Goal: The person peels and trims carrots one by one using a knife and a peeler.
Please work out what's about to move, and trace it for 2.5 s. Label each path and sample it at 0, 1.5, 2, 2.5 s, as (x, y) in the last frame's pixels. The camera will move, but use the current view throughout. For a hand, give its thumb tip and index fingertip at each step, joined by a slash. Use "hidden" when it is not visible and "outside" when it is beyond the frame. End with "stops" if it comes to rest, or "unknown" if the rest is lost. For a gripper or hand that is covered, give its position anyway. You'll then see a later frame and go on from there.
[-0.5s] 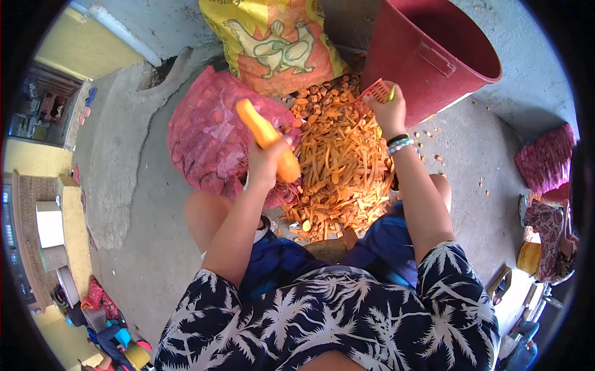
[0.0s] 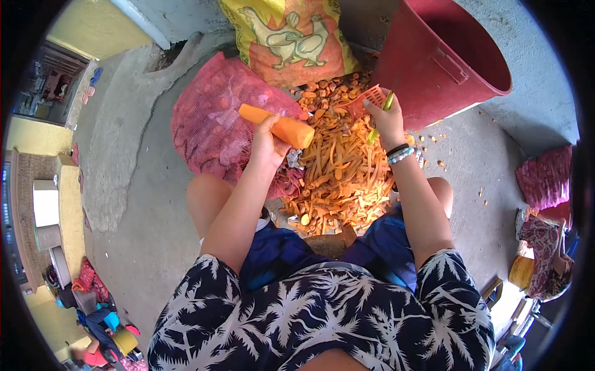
peeled carrot: (278, 126) (281, 125) (268, 116) (259, 119)
small pink plastic basket: (367, 101) (374, 87) (343, 122) (365, 110)
green-handled knife: (389, 99) (403, 88) (373, 121) (396, 112)
yellow-green peeler: (373, 135) (377, 119) (346, 160) (364, 147)
left hand: (274, 111)/(281, 114) (280, 107)/(281, 110) (265, 101)/(271, 104) (238, 108)/(258, 94)
right hand: (365, 100)/(375, 91) (375, 85)/(389, 80) (348, 120)/(355, 117) (372, 111)/(377, 111)

